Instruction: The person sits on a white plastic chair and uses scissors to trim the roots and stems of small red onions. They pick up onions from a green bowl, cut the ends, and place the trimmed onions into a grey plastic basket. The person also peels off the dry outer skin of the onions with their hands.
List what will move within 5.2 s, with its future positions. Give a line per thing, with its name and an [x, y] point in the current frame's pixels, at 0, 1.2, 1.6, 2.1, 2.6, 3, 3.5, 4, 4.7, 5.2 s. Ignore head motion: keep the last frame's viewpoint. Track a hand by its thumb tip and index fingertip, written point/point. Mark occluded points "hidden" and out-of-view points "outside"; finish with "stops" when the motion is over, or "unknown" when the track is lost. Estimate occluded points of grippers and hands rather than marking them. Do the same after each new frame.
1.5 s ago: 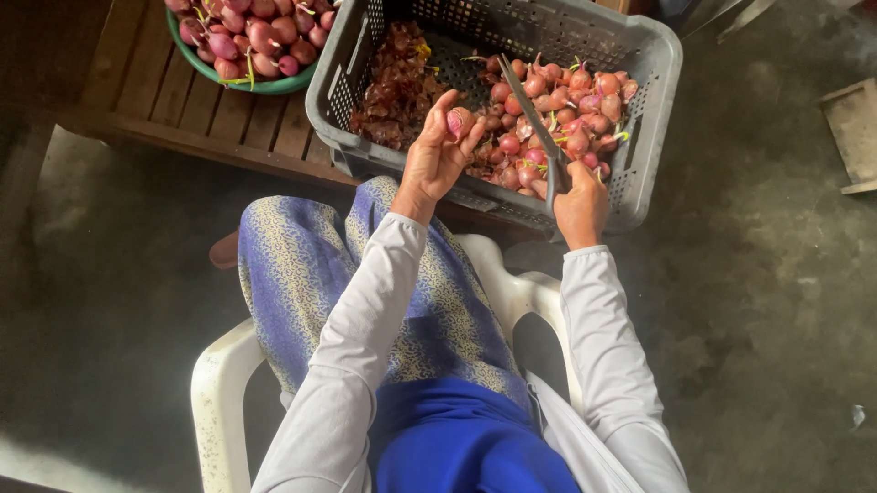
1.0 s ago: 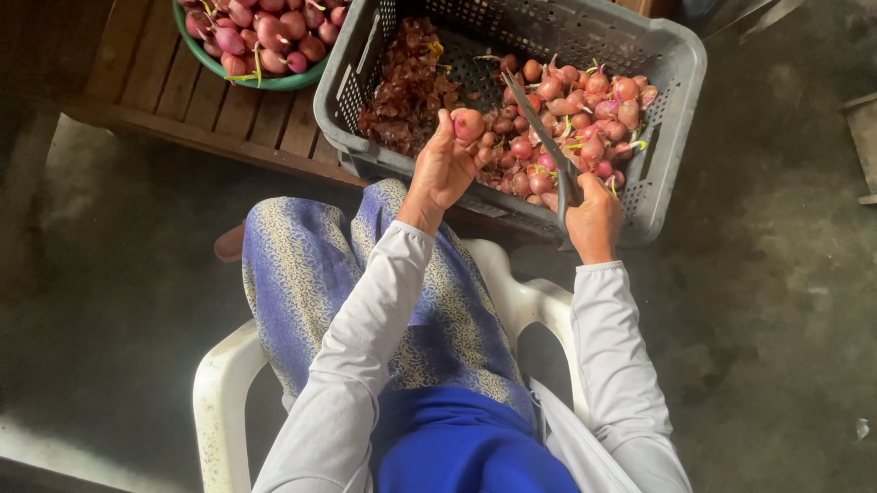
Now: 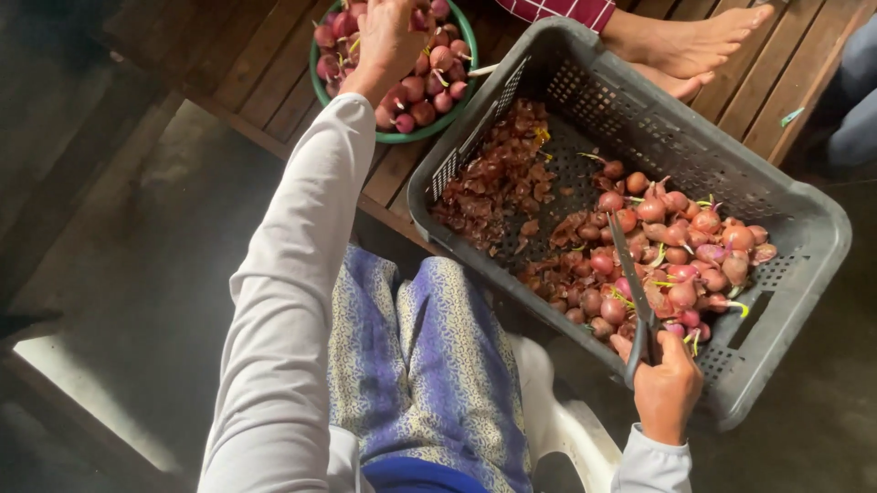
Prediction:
grey-handled scissors: [640, 304] [642, 298] [641, 297] [640, 297] [686, 328] [711, 319] [682, 311] [641, 284] [607, 279] [603, 278]
small red onion with green sprout: hidden hidden hidden hidden hidden hidden hidden [580, 221] [556, 221] [560, 231]
left hand: [415, 33]/[423, 5] [415, 45]/[421, 26] [412, 55]/[427, 39] [409, 29]/[408, 24] [426, 35]/[424, 37] [578, 179]/[579, 184] [589, 239]/[586, 230] [574, 226]/[587, 200] [550, 227]/[562, 203] [554, 235]/[562, 222]
right hand: [616, 340]/[647, 344] [615, 334]/[646, 341] [614, 334]/[647, 341] [615, 335]/[646, 342] [646, 327]/[669, 337] [647, 332]/[671, 335] [628, 330]/[663, 332] [615, 325]/[634, 328] [572, 312]/[635, 322] [566, 317]/[626, 319]

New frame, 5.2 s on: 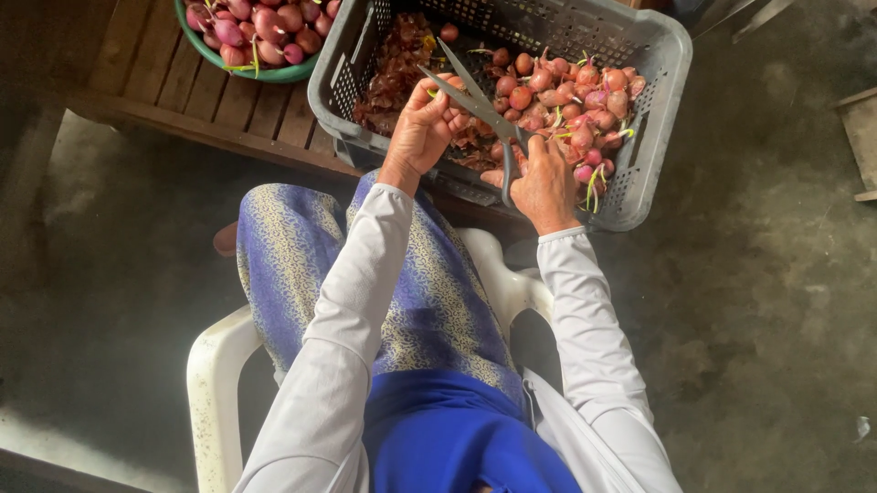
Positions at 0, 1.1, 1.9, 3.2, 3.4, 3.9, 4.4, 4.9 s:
right hand: [483, 175]/[531, 157] [482, 182]/[529, 167] [480, 184]/[540, 140] [487, 177]/[532, 166] [508, 160]/[534, 163] [480, 187]/[532, 156] [511, 156]/[539, 149] [488, 177]/[535, 150]

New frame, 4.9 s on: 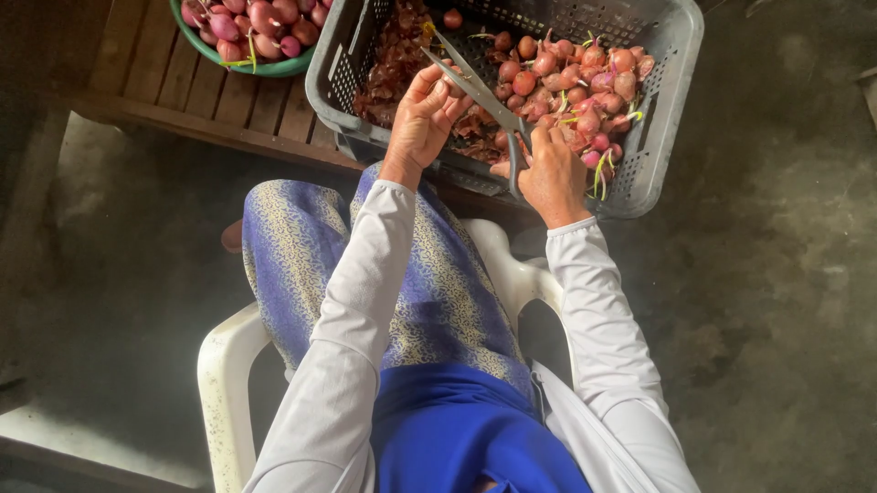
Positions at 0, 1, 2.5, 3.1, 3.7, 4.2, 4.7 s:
grey-handled scissors: [506, 118] [507, 122] [507, 122] [506, 128] [551, 116] [550, 144] [546, 141]
small red onion with green sprout: [454, 82] [453, 86] [448, 79] [447, 87] [456, 83] [462, 93] [486, 107]
left hand: [445, 87]/[446, 68] [452, 93]/[444, 67] [442, 80]/[451, 66] [442, 84]/[454, 73] [446, 84]/[454, 66] [450, 90]/[464, 75] [476, 111]/[481, 90]
right hand: [491, 168]/[538, 139] [492, 172]/[537, 154] [487, 177]/[537, 142] [493, 184]/[535, 163] [551, 151]/[568, 156] [577, 175]/[572, 162] [472, 114]/[488, 93]

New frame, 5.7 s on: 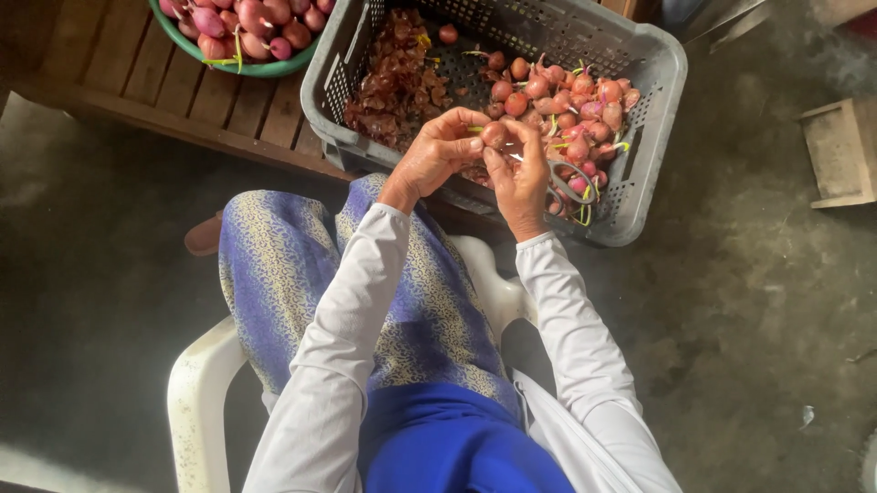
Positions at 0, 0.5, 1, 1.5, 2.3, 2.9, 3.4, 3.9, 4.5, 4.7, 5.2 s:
small red onion with green sprout: [495, 134] [504, 138] [504, 141] [516, 137] [502, 141] [493, 146] [495, 143] [500, 143] stops
left hand: [486, 143]/[488, 121] [500, 140]/[499, 122] [491, 137]/[493, 129] [469, 126]/[473, 108] [505, 152]/[499, 129] [481, 143]/[490, 128] [492, 149]/[492, 131] [492, 149]/[491, 138] [492, 137]/[487, 132] stops
right hand: [489, 147]/[509, 124] [497, 148]/[506, 122] [489, 148]/[505, 123] [504, 149]/[528, 131] [488, 151]/[514, 131] [483, 154]/[503, 138] [485, 151]/[506, 139] [489, 151]/[510, 140] [491, 151]/[515, 130] [494, 149]/[515, 129] [495, 154]/[513, 136]

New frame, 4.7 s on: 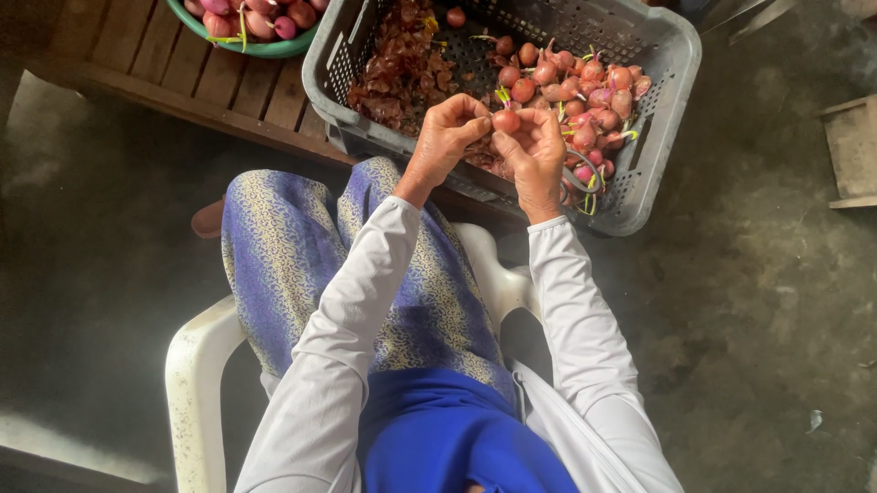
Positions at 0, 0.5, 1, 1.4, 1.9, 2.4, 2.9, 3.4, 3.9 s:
left hand: [492, 123]/[489, 120] [497, 122]/[492, 114] [482, 119]/[484, 122] [478, 114]/[480, 108] [499, 131]/[499, 114] [503, 138]/[500, 116] [488, 133]/[492, 116] [485, 135]/[492, 121] [496, 130]/[487, 127]
right hand: [494, 132]/[516, 111] [495, 136]/[513, 118] [494, 138]/[507, 117] [513, 137]/[522, 111] [512, 127]/[515, 105] [502, 129]/[515, 121] [499, 130]/[512, 122] [496, 132]/[508, 123] [506, 129]/[517, 123]

